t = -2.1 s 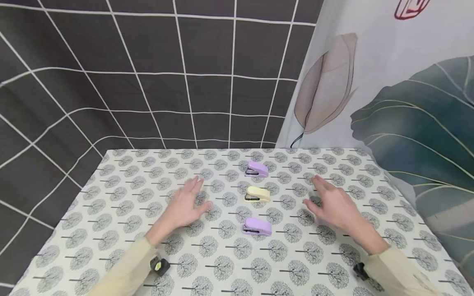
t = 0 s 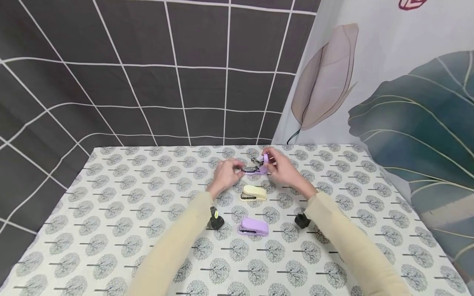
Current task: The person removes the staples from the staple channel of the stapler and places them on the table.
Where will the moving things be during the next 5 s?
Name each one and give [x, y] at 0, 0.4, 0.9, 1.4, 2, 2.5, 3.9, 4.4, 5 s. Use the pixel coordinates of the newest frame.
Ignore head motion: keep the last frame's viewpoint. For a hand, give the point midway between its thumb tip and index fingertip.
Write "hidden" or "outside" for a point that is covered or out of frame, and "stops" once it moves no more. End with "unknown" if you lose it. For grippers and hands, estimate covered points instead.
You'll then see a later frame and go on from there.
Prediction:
right hand: [268, 161] [273, 162] [281, 168] [283, 160] [258, 173] [253, 174] [252, 169] stops

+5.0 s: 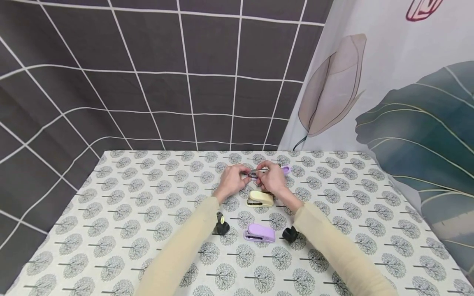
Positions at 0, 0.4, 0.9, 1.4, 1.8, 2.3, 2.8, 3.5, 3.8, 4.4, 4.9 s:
purple mini stapler: [268, 173] [258, 175] [264, 176] [267, 175] stops
silver strip of staples: [260, 170] [263, 168] [271, 165] [280, 161] [289, 160] [296, 161] [299, 166] [296, 174] [295, 176] stops
right hand: [260, 172] [265, 169] [274, 166] [283, 163] [292, 161] [301, 162] [305, 167] [302, 176] [300, 178] stops

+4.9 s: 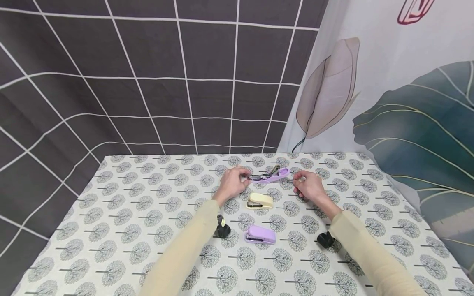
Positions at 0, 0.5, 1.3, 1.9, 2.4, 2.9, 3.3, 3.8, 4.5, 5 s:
left hand: [254, 179] [254, 179] [254, 179] [251, 179] [245, 191] [254, 205] stops
right hand: [297, 182] [298, 182] [303, 183] [302, 188] [293, 191] [269, 198] [260, 200] stops

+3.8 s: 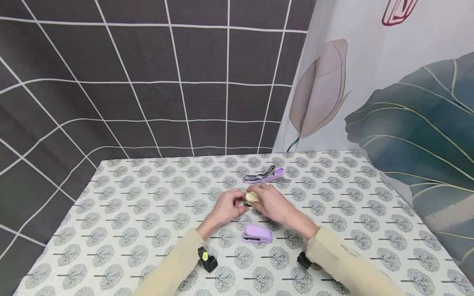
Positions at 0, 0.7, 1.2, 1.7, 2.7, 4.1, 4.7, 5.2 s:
yellow mini stapler: [253, 199] [252, 200] [252, 200] [252, 199] [258, 200] [264, 200] stops
right hand: [253, 199] [254, 199] [255, 199] [256, 197] [269, 194] [280, 199] [282, 200] [284, 201]

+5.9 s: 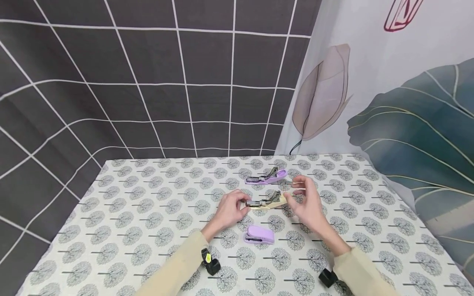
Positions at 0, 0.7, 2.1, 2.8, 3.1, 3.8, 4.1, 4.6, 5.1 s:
right hand: [291, 190] [265, 207] [259, 207] [258, 207] [257, 207] [257, 204] stops

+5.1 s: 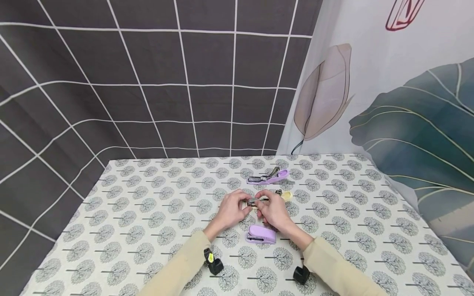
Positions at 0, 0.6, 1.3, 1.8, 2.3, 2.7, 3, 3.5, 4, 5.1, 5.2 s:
silver strip of staples: [257, 200] [258, 197] [263, 194] [267, 193] [275, 191] [286, 187] [295, 186] [300, 191] [300, 197] [297, 205] [297, 205]
right hand: [258, 202] [260, 200] [267, 197] [271, 196] [280, 193] [290, 189] [302, 188] [307, 194] [305, 201] [302, 208] [303, 208]

